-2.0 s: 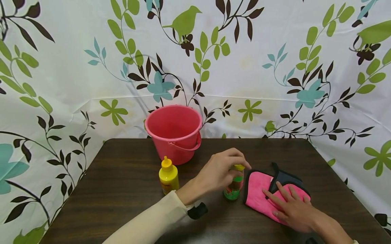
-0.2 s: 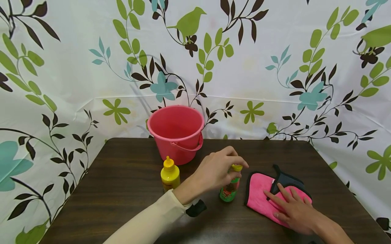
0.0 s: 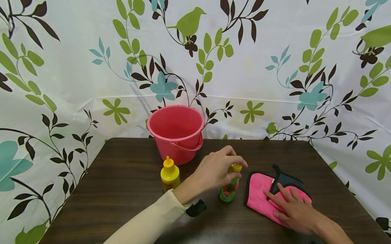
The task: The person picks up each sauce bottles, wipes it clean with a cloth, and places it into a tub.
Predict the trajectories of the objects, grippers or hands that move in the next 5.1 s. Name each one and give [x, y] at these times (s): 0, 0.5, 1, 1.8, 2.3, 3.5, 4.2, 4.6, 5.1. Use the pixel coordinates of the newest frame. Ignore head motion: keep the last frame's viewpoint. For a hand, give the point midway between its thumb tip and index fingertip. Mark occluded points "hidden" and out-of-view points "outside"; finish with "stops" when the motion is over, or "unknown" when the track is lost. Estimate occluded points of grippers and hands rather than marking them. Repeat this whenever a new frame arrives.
left hand: [238, 172] [237, 173] [238, 180] [238, 186] [228, 186] [188, 170] stops
right hand: [260, 203] [261, 198] [258, 169] [253, 122] [244, 115] [214, 111] [195, 115] [187, 121] [184, 132]

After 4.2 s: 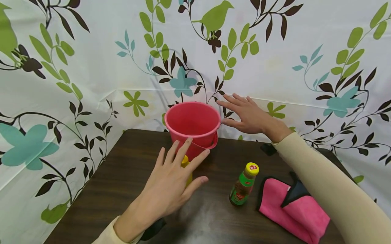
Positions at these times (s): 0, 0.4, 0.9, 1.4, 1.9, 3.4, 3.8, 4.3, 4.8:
green-labeled sauce bottle with yellow cap: [244, 185] [244, 185] [244, 185] [244, 185] [244, 185] [244, 185] [236, 190] stops
left hand: [202, 166] [203, 166] [204, 167] [213, 167] [228, 167] [244, 188] [236, 182] [240, 179] [240, 180]
right hand: [214, 113] [204, 119] [201, 130] stops

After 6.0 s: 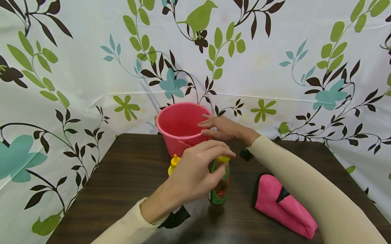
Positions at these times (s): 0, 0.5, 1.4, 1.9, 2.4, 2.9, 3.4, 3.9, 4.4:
green-labeled sauce bottle with yellow cap: [219, 182] [209, 159] [199, 136] [192, 130] [185, 121] [182, 108] [180, 96] [182, 96] [183, 102]
left hand: [224, 162] [213, 135] [198, 103] [190, 95] [182, 85] [177, 74] [175, 61] [177, 64] [178, 74]

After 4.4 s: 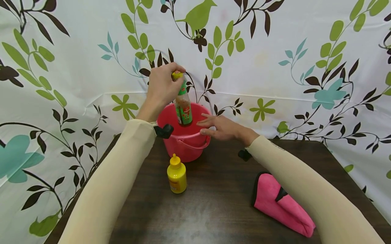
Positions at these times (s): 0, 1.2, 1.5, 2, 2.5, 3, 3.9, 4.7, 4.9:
green-labeled sauce bottle with yellow cap: [182, 101] [175, 125] stops
left hand: [176, 74] [173, 115] [172, 116] [172, 117] [175, 100] [174, 92] [174, 123] [179, 165] [178, 167]
right hand: [192, 129] [192, 130] [192, 130] [191, 130] [191, 130] [187, 123] [214, 130] [230, 170] unknown

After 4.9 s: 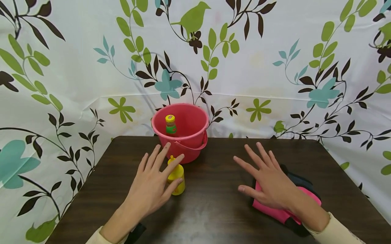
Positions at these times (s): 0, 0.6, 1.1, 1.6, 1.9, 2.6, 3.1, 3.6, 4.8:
yellow squeeze bottle: [177, 178] [177, 178] [176, 178] [179, 180] [191, 183] [208, 188] stops
left hand: [176, 169] [175, 165] [169, 162] [173, 167] [187, 170] [207, 174] stops

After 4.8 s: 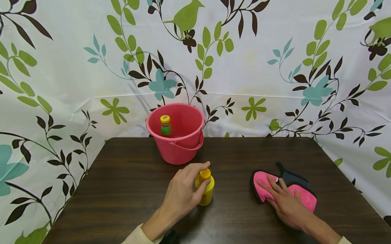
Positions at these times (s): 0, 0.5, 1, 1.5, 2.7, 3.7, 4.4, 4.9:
pink and dark gray cloth: [282, 191] [287, 192] hidden hidden [213, 187] [215, 191] [221, 196] [221, 196]
right hand: [255, 191] [271, 176] unknown

